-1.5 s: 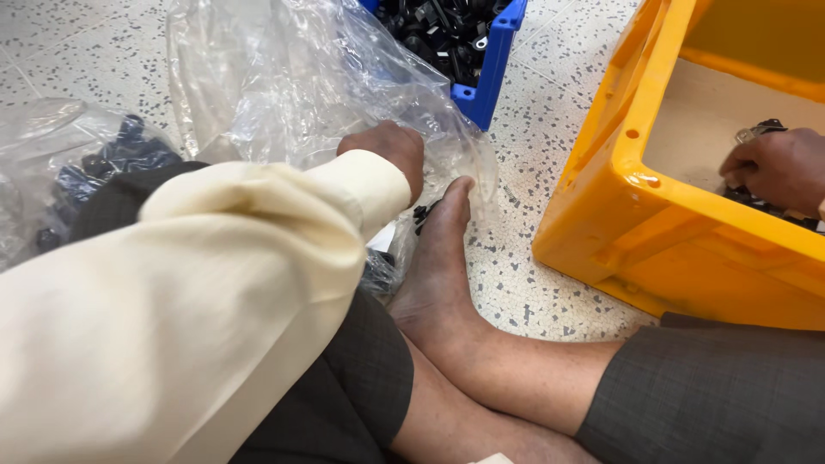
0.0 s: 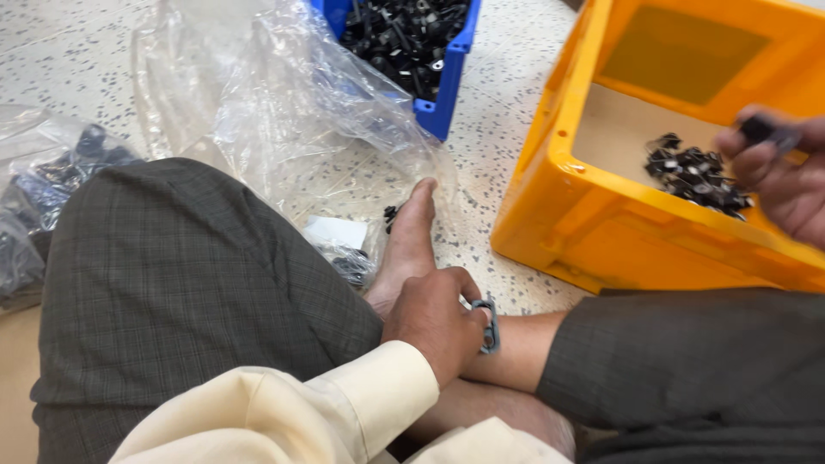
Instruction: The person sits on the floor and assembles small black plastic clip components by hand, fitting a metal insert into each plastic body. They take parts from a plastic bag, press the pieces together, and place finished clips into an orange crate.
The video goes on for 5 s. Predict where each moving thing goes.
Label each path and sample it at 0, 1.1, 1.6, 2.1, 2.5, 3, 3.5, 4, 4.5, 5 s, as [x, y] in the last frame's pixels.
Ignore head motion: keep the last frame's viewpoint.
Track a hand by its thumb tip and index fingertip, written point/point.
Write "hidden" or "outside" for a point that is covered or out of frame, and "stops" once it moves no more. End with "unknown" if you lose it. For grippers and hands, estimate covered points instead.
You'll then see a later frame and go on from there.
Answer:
black clip with metal spring: [767, 130] [458, 334] [446, 345] [464, 337] [446, 342] [431, 351] [428, 335] [428, 340] [423, 339] [416, 335]
black oval plastic base: [487, 326] [446, 359] [434, 365] [445, 353] [436, 369] hidden hidden hidden hidden [409, 355]
left hand: [486, 308]/[474, 297] [430, 322]/[433, 322] [428, 318]/[432, 321] [432, 323]/[433, 322] [420, 349]/[417, 335] [417, 347]/[416, 333] [410, 338]/[420, 325] [409, 346]/[405, 330] [409, 341]/[400, 330] [392, 357]/[392, 340]
right hand: [735, 98]/[685, 110] [454, 348]/[476, 323] [443, 359]/[455, 331] [456, 348]/[470, 327] [442, 352]/[458, 328] [426, 357]/[436, 340] [431, 344]/[440, 336] [428, 346]/[439, 332] [418, 345]/[435, 330] [421, 336]/[428, 328]

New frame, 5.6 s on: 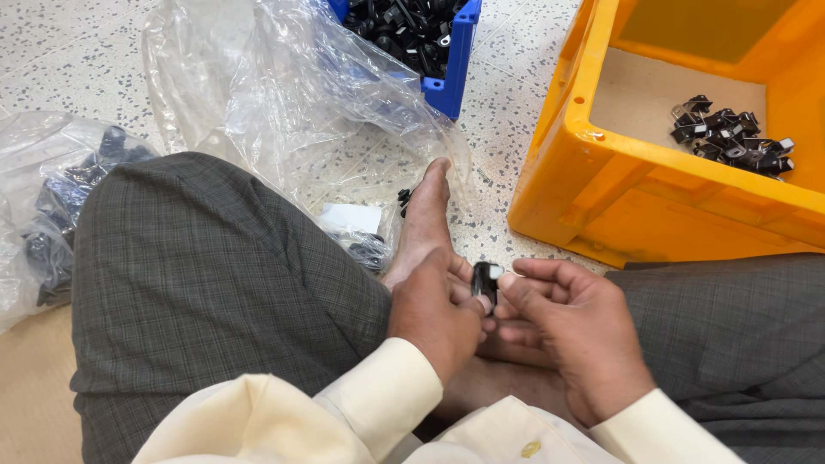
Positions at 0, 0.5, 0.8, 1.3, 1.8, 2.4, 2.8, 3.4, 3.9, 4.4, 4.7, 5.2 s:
black clip with metal spring: [487, 275] [501, 273] [494, 286] [490, 279] [487, 280] [483, 274] [495, 287] [494, 273] [507, 258] [515, 266] [514, 265] [481, 259]
black oval plastic base: [482, 289] [499, 295] [489, 300] [493, 291] [487, 292] [490, 286] [501, 286] [498, 268] [501, 257] [507, 266] [511, 267] [476, 260]
left hand: [479, 302]/[470, 280] [498, 301]/[482, 276] [479, 304]/[476, 295] [488, 307]/[481, 299] [491, 308]/[475, 296] [507, 274]/[494, 269] [504, 290]/[489, 276] [509, 276]/[485, 261] [495, 255]/[479, 264] [510, 279]/[487, 264] [500, 269]/[490, 279] [487, 269]/[466, 264]
right hand: [512, 286]/[509, 280] [524, 282]/[519, 290] [513, 286]/[509, 301] [511, 313]/[505, 310] [511, 309]/[502, 310] [525, 301]/[515, 311] [529, 284]/[532, 283] [536, 277]/[527, 279] [536, 264]/[518, 272] [531, 276]/[523, 281] [533, 270]/[519, 281] [519, 281]/[510, 283]

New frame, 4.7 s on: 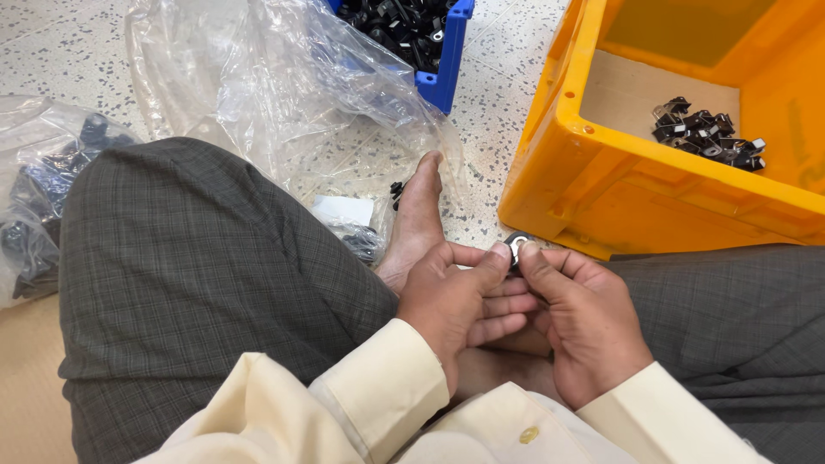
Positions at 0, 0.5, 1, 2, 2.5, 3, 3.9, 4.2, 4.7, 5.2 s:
black clip with metal spring: [516, 249] [485, 243] [506, 255] hidden hidden hidden hidden hidden hidden hidden
black oval plastic base: [513, 250] [479, 244] [501, 256] hidden hidden hidden hidden hidden hidden hidden
black clip with metal spring: hidden hidden hidden hidden hidden [637, 106] [629, 231] [626, 287] [635, 277] [602, 291]
black oval plastic base: hidden hidden hidden hidden hidden [434, 150] [484, 281] stops
left hand: [504, 251]/[493, 262] [491, 252]/[470, 248] [494, 251]/[483, 256] [394, 179]/[392, 172] [397, 166]/[389, 147] [420, 174]/[424, 144] [470, 266]/[477, 259] [477, 271]/[491, 259] [476, 269]/[482, 253] [473, 272]/[475, 260]
right hand: [533, 253]/[520, 264] [521, 264]/[511, 267] [531, 256]/[516, 264] outside [454, 158]/[377, 172] [620, 63]/[630, 60] [623, 282]/[637, 267] [637, 277]/[645, 266] [638, 292]/[645, 261] [618, 295]/[624, 281]

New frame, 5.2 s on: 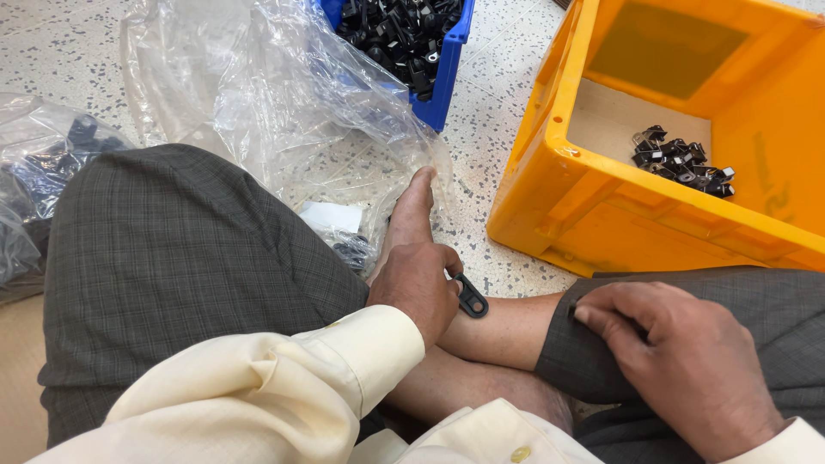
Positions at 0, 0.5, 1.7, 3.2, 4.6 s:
black clip with metal spring: [576, 313] [584, 324] [514, 301] [508, 295] [498, 299]
black oval plastic base: [469, 298] [483, 290] [504, 326] [499, 295] [491, 304]
left hand: [454, 291]/[456, 279] [469, 282]/[459, 280] [482, 300]/[483, 307] [510, 310]/[488, 291] [489, 319]/[487, 286]
right hand: [591, 318]/[597, 305] [588, 340]/[601, 311] [515, 313]/[526, 290] [523, 304]/[516, 286] [506, 302]/[505, 286]

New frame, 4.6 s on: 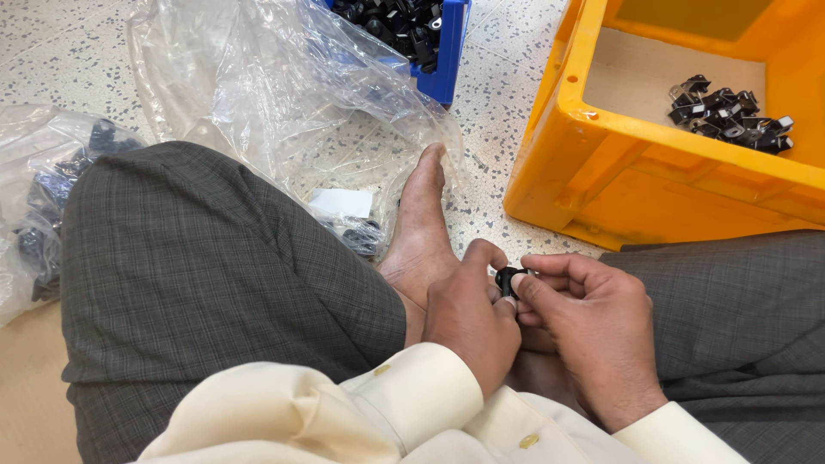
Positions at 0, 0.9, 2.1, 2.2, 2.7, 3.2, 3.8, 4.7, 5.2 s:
black clip with metal spring: [513, 280] [515, 286] [497, 258] [501, 262] [492, 265] [506, 262] [526, 254] [528, 244] [497, 237]
black oval plastic base: [505, 285] [515, 304] [506, 270] [506, 273] [504, 271] [516, 260] [529, 251] [524, 247] [492, 243]
left hand: [503, 301]/[501, 266] [523, 318]/[519, 273] [507, 287]/[487, 249] [508, 293]/[491, 254] [513, 283]/[475, 259] [520, 268]/[511, 247] [521, 254]/[510, 247] [509, 255]/[503, 263] [493, 249]/[481, 256]
right hand: [521, 282]/[521, 264] [543, 292]/[539, 302] [532, 303]/[525, 302] [529, 295]/[518, 298] [538, 288]/[531, 286] [551, 274]/[547, 277] [549, 259]/[543, 264] [546, 248]/[532, 266] [545, 266]/[531, 265]

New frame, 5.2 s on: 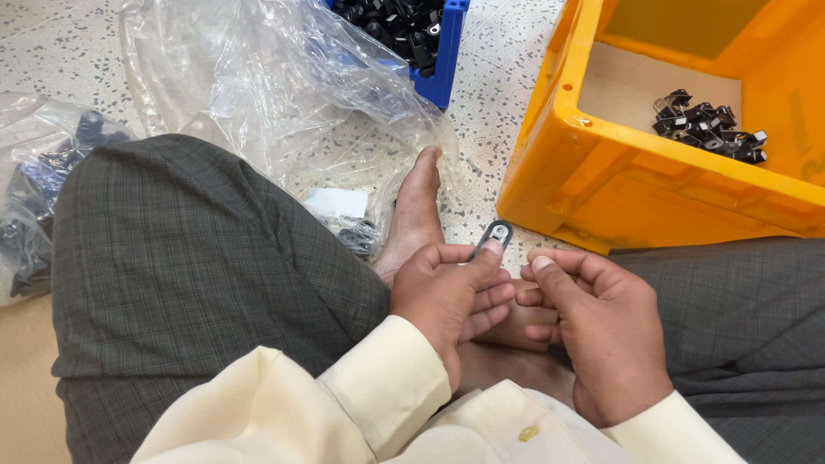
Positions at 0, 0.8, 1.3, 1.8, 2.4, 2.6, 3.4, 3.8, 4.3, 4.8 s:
black clip with metal spring: [496, 237] [513, 245] [457, 10] hidden hidden hidden hidden hidden hidden hidden
black oval plastic base: [491, 242] [507, 253] [462, 13] hidden hidden hidden hidden hidden hidden hidden
black clip with metal spring: hidden hidden hidden hidden hidden [628, 272] [623, 278] [635, 278] [622, 271] [529, 268]
black oval plastic base: hidden hidden hidden hidden [432, 158] [463, 237] [449, 271] [463, 272] [467, 272] [494, 294]
left hand: [493, 248]/[480, 255] [498, 277]/[497, 235] [393, 163]/[393, 172] [408, 168]/[400, 173] [424, 165]/[412, 143] [445, 239]/[432, 191] [428, 263]/[436, 246] [445, 249]/[454, 229] [446, 253]/[458, 216] [478, 278]/[476, 271]
right hand: [542, 266]/[528, 265] [547, 250]/[536, 247] [462, 29]/[441, 39] [456, 132]/[361, 157] [626, 79]/[614, 52] [632, 278]/[612, 248] [619, 296]/[629, 254] [635, 296]/[643, 259] [622, 292]/[637, 257] [527, 284]/[535, 261]

